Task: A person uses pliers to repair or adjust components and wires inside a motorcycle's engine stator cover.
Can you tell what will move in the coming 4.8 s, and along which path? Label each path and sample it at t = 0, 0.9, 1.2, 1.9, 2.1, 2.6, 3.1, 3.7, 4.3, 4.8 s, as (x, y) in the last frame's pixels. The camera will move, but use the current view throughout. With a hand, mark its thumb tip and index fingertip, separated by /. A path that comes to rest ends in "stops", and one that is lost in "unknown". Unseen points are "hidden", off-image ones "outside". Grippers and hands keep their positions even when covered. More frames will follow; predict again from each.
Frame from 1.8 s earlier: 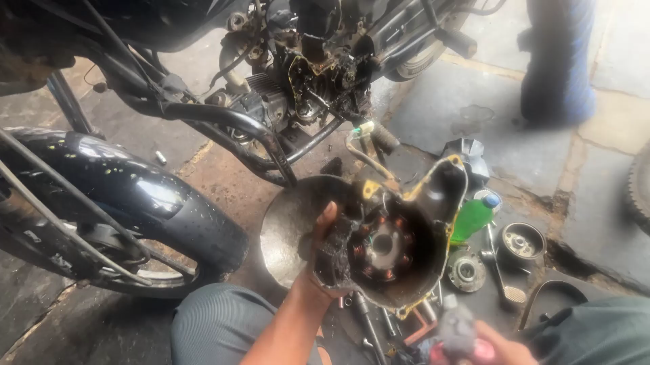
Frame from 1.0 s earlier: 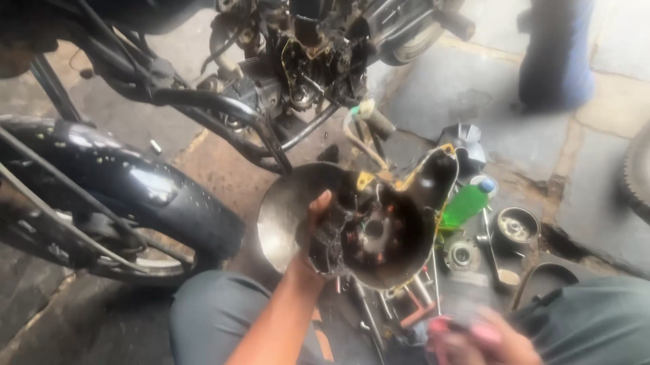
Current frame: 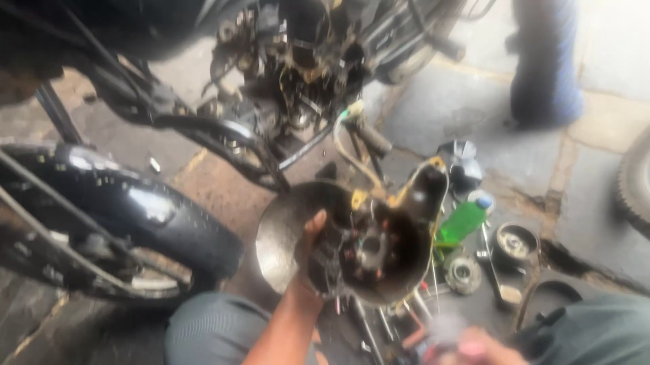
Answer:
black stator cover with copper coils: (378, 243) (369, 242) (372, 242) (370, 249) (363, 237) (367, 240) (361, 244) (368, 242) (378, 226) (374, 230)
red-handled pliers: (450, 345) (429, 325) (468, 322) (419, 343) (413, 330) (417, 332) (413, 331) (474, 315) (446, 313) (446, 316)
left hand: (320, 211)/(363, 206) (310, 207)/(366, 206) (313, 205)/(364, 206) (310, 203)/(354, 200) (306, 206)/(348, 191) (307, 211)/(351, 202) (302, 217)/(347, 206) (312, 213)/(366, 212) (318, 207)/(362, 220) (313, 210)/(367, 213)
right hand: (443, 342)/(440, 323) (429, 338)/(422, 324) (458, 327)/(438, 317) (442, 331)/(427, 324) (438, 333)/(432, 322) (446, 321)/(438, 316) (444, 335)/(438, 316) (463, 321)/(456, 308) (438, 333)/(436, 324) (433, 333)/(433, 328)

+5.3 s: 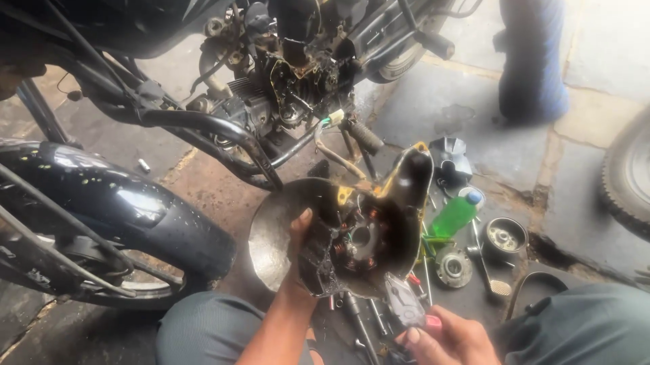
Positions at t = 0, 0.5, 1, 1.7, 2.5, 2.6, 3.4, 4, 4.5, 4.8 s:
black stator cover with copper coils: (366, 233) (366, 230) (361, 231) (370, 235) (364, 229) (367, 235) (356, 222) (374, 235) (375, 236) (367, 233)
red-handled pliers: (413, 320) (447, 319) (464, 312) (434, 290) (440, 284) (437, 285) (442, 288) (429, 285) (429, 288) (440, 291)
left hand: (305, 208)/(350, 201) (305, 209)/(356, 212) (302, 212)/(353, 212) (314, 205)/(364, 208) (311, 201)/(359, 203) (317, 206)/(363, 212) (305, 199)/(353, 196) (328, 213)/(369, 205) (332, 215)/(371, 192) (316, 210)/(355, 212)
right hand: (416, 335)/(411, 320) (427, 328)/(427, 326) (455, 329)/(447, 317) (401, 299)/(403, 290) (417, 273)/(409, 277) (411, 270)/(410, 280) (417, 281)/(416, 283) (404, 276)/(404, 288) (409, 280)/(403, 290) (410, 287)/(406, 272)

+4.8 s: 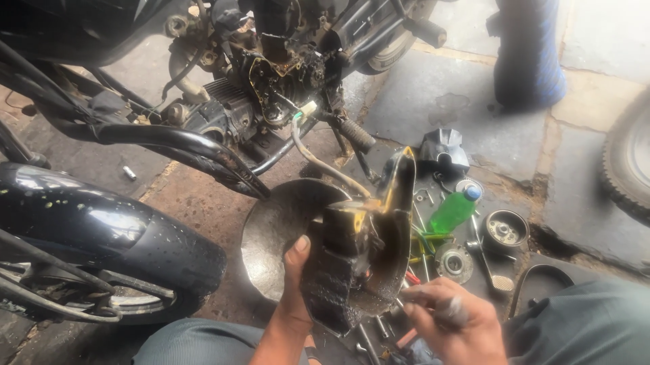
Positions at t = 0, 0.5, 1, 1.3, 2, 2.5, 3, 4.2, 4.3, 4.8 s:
black stator cover with copper coils: (361, 257) (348, 244) (340, 239) (344, 246) (345, 243) (342, 242) (339, 237) (350, 254) (356, 260) (347, 259)
red-handled pliers: (445, 315) (460, 308) (423, 330) (423, 330) (410, 326) (409, 333) (405, 327) (464, 321) (413, 338) (432, 333)
left hand: (302, 235)/(347, 232) (284, 226)/(338, 215) (278, 226)/(321, 209) (273, 236)/(320, 211) (272, 237)/(317, 216) (272, 244)/(306, 230) (271, 244)/(308, 231) (280, 233)/(332, 216) stops
right hand: (411, 310)/(407, 294) (436, 294)/(433, 294) (437, 335)/(412, 303) (420, 335)/(413, 309) (416, 330)/(422, 303) (423, 336)/(427, 312) (419, 331)/(424, 311) (452, 337)/(445, 320) (430, 348)/(430, 330) (432, 350)/(423, 327)

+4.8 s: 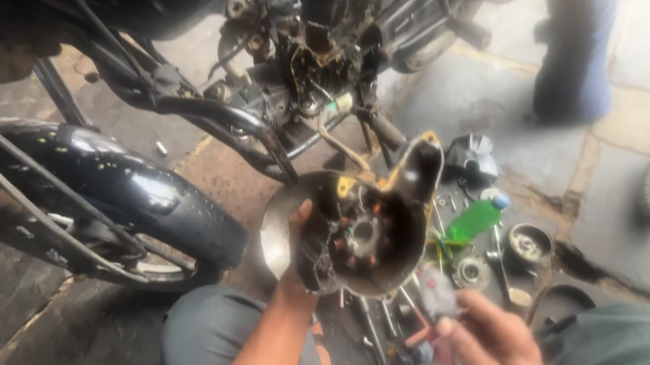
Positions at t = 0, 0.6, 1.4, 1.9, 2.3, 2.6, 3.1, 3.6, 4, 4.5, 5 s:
black stator cover with copper coils: (370, 229) (384, 237) (385, 242) (384, 240) (374, 233) stops
red-handled pliers: (443, 314) (419, 318) (483, 289) (456, 295) (475, 304) (439, 315) (419, 327) (415, 320) (454, 311) (452, 309) (439, 307)
left hand: (308, 200)/(356, 192) (320, 200)/(368, 194) (313, 202)/(393, 214) (310, 228)/(372, 216) (297, 205)/(354, 193) (292, 204)/(354, 191) (298, 201)/(356, 191) (300, 204)/(347, 194) (300, 205)/(353, 194) (301, 207)/(344, 195) (303, 208)/(350, 200)
right hand: (441, 329)/(434, 309) (424, 331)/(427, 317) (483, 283)/(462, 273) (451, 294)/(440, 282) (466, 320)/(474, 305) (437, 332)/(438, 305) (433, 316)/(429, 308) (440, 327)/(434, 307) (435, 321)/(433, 296) (457, 324)/(452, 296) (440, 331)/(444, 305)

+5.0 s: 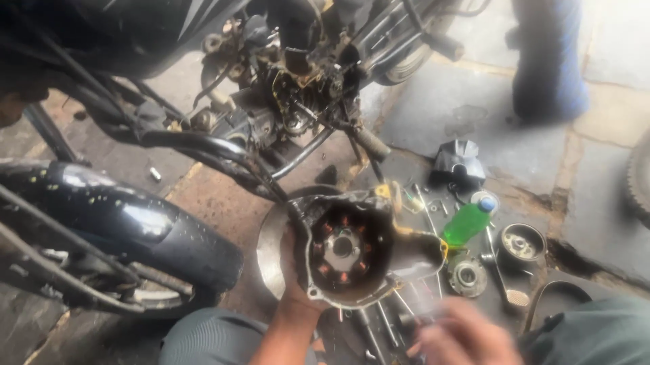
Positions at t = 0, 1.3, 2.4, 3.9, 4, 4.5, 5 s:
black stator cover with copper coils: (357, 248) (352, 255) (372, 252) (356, 247) (354, 246) (353, 246) (359, 252)
red-handled pliers: (432, 316) (418, 318) (428, 328) (493, 307) (484, 310) (422, 332) (412, 328)
left hand: (289, 226)/(335, 216) (289, 232)/(322, 214) (317, 221)/(353, 213) (293, 215)/(337, 207) (289, 215)/(337, 208) (290, 218)/(332, 208) (293, 220)/(331, 207)
right hand: (434, 341)/(437, 313) (427, 329)/(428, 303) (420, 316)/(411, 289) (471, 309)/(473, 295) (476, 306)/(464, 303) (425, 344)/(412, 317) (414, 332)/(414, 307)

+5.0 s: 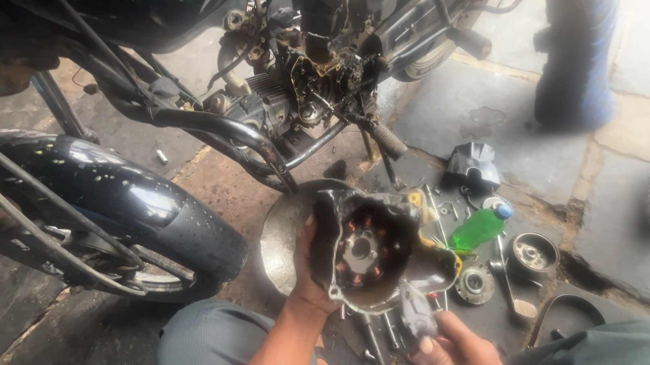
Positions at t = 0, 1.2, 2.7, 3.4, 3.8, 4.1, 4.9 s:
red-handled pliers: (424, 333) (411, 338) (424, 343) (453, 315) (419, 331) (443, 333) (458, 324)
left hand: (310, 215)/(349, 203) (300, 229)/(327, 211) (306, 227)/(330, 210) (302, 225)/(343, 228) (312, 226)/(349, 212) (306, 231)/(342, 220) (299, 230)/(338, 216)
right hand: (427, 337)/(426, 311) (437, 328)/(429, 323) (428, 343)/(430, 325) (453, 329)/(445, 306) (427, 337)/(430, 324) (450, 339)/(443, 320) (438, 332)/(438, 316)

